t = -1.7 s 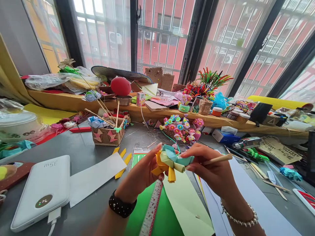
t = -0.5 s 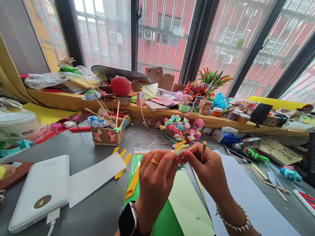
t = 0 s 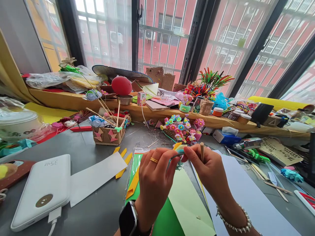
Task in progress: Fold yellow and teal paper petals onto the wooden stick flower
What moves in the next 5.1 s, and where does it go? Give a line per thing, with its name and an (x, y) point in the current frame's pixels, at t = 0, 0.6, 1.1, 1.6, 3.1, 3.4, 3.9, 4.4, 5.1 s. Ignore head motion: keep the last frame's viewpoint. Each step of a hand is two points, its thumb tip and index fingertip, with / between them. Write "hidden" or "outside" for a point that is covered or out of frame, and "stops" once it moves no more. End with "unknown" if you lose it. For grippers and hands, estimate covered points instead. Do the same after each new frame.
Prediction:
teal, green and yellow folded paper flower: (178, 151) (176, 158) (175, 159) (176, 160) (178, 185) (176, 186) (176, 185) (174, 183) (174, 175)
wooden stick: (202, 155) (200, 158) (199, 157) (209, 155) (197, 159) (198, 157) (199, 155) (198, 154) (196, 160)
left hand: (176, 157)/(177, 155) (177, 157)/(175, 155) (177, 156)/(176, 154) (174, 156)/(175, 159) (180, 174)/(175, 171) (180, 174)/(175, 170) (178, 170)/(173, 166) (177, 168)/(173, 164) (175, 165)/(170, 166)
right hand: (185, 148)/(184, 161) (182, 150)/(183, 162) (182, 150)/(183, 163) (184, 153)/(183, 154) (178, 171)/(182, 171) (180, 171)/(180, 171) (179, 169)/(180, 165) (178, 167)/(181, 165) (180, 166)/(180, 166)

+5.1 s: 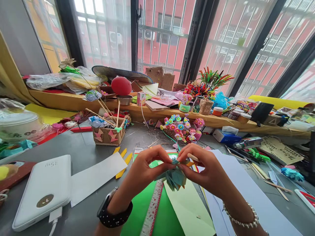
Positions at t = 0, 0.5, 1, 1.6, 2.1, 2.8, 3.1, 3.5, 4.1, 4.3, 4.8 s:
teal, green and yellow folded paper flower: (174, 175) (173, 173) (175, 175) (175, 170) (173, 169) (175, 161) (174, 168) (172, 167) (175, 161) (173, 160) (172, 161)
wooden stick: (195, 159) (194, 157) (192, 158) (188, 160) (187, 159) (191, 168) (194, 170) (196, 164) (209, 163) (206, 157) (193, 155)
left hand: (175, 165)/(170, 166) (173, 162)/(170, 166) (175, 162)/(173, 163) (173, 158)/(171, 157) (172, 157)/(168, 161) (170, 155)/(170, 157) (172, 157)/(172, 159) (171, 156)/(170, 158) (178, 168)/(175, 144) (183, 173)/(180, 148) (180, 172)/(179, 151)
right hand: (180, 166)/(180, 165) (181, 163)/(179, 162) (180, 161)/(178, 162) (180, 156)/(178, 158) (180, 157)/(177, 159) (182, 156)/(177, 157) (182, 159)/(176, 154) (182, 157)/(180, 157) (188, 152)/(186, 152) (187, 151)/(186, 148) (184, 156)/(178, 151)

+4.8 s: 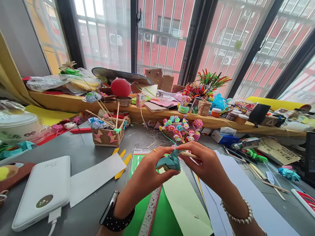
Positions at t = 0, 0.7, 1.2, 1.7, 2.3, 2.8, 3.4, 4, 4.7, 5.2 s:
teal, green and yellow folded paper flower: (170, 161) (169, 161) (168, 159) (169, 161) (171, 172) (170, 174) (170, 170) (171, 173) (170, 173) (173, 166)
wooden stick: (190, 155) (188, 154) (183, 156) (188, 155) (191, 157) (190, 157) (188, 157) (194, 175) (193, 173) (200, 162)
left hand: (178, 172)/(177, 151) (174, 169)/(174, 152) (174, 166)/(172, 151) (176, 169)/(174, 153) (167, 151)/(174, 159) (173, 156)/(171, 160) (172, 153)/(169, 157) (172, 154)/(170, 159) (172, 154)/(169, 159) (168, 151)/(176, 150)
right hand: (182, 156)/(176, 151) (180, 155)/(175, 153) (180, 155)/(173, 151) (182, 156)/(175, 153) (181, 157)/(175, 158) (175, 157)/(176, 155) (177, 155)/(179, 153) (177, 161)/(177, 167) (177, 161)/(179, 167) (186, 154)/(182, 155)

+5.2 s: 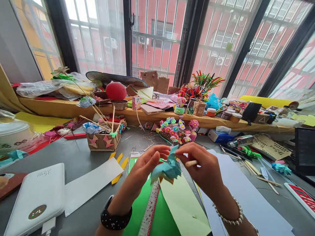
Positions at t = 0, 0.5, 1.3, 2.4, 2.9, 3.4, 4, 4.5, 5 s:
teal, green and yellow folded paper flower: (168, 168) (167, 157) (167, 159) (161, 173) (159, 174) (161, 173) (163, 170) (164, 170) (164, 161)
wooden stick: (194, 163) (197, 152) (199, 152) (188, 171) (189, 179) (187, 181) (195, 189) (195, 187) (193, 175)
left hand: (162, 153)/(171, 151) (175, 167)/(171, 148) (175, 169)/(173, 150) (163, 156)/(165, 157) (164, 158)/(163, 162) (165, 160)/(163, 166) (162, 157)/(161, 164) (164, 159)/(162, 165) (162, 156)/(162, 159)
right hand: (180, 155)/(176, 156) (180, 152)/(177, 147) (181, 153)/(177, 150) (175, 162)/(167, 163) (173, 163)/(168, 167) (171, 167)/(169, 167) (178, 171)/(171, 170) (175, 167)/(174, 171) (176, 163)/(175, 163)

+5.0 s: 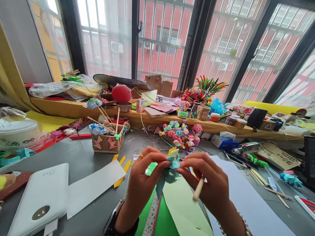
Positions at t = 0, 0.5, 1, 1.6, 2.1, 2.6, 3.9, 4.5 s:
teal, green and yellow folded paper flower: (171, 167) (174, 153) (173, 152) (174, 153) (173, 153) (174, 153) (175, 161) (175, 162)
wooden stick: (201, 182) (200, 157) (197, 157) (199, 157) (199, 158) (195, 157) stops
left hand: (168, 161)/(168, 164) (169, 172)/(178, 167) (171, 175)/(180, 169) (169, 174)/(179, 168) (169, 175)/(178, 169) (168, 170)/(179, 168) (183, 179)/(177, 151) (175, 171)/(178, 154)
right hand: (182, 168)/(182, 169) (179, 161)/(182, 168) (181, 160)/(184, 168) (182, 160)/(185, 167) (180, 162)/(183, 165) (180, 160)/(182, 165) (188, 155)/(184, 154) (186, 158)/(179, 155)

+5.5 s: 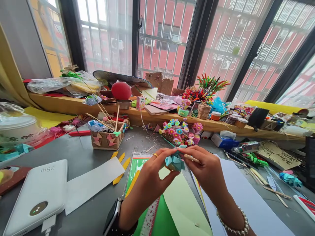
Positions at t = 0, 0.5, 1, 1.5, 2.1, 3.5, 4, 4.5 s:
teal, green and yellow folded paper flower: (175, 162) (174, 160) (175, 158) (169, 171) (169, 170) (172, 169) stops
wooden stick: (193, 159) (197, 155) (193, 155) (194, 177) (192, 177) (198, 174) stops
left hand: (176, 170)/(180, 153) (174, 169)/(177, 152) (177, 172)/(177, 152) (171, 161)/(171, 159) (170, 158)/(166, 159) (171, 155)/(171, 157) stops
right hand: (185, 157)/(176, 151) (183, 154)/(179, 152) (183, 154)/(178, 152) (178, 166)/(170, 165) (177, 165)/(172, 164) (183, 164)/(178, 169) (178, 165)/(173, 164) (179, 165)/(174, 165)

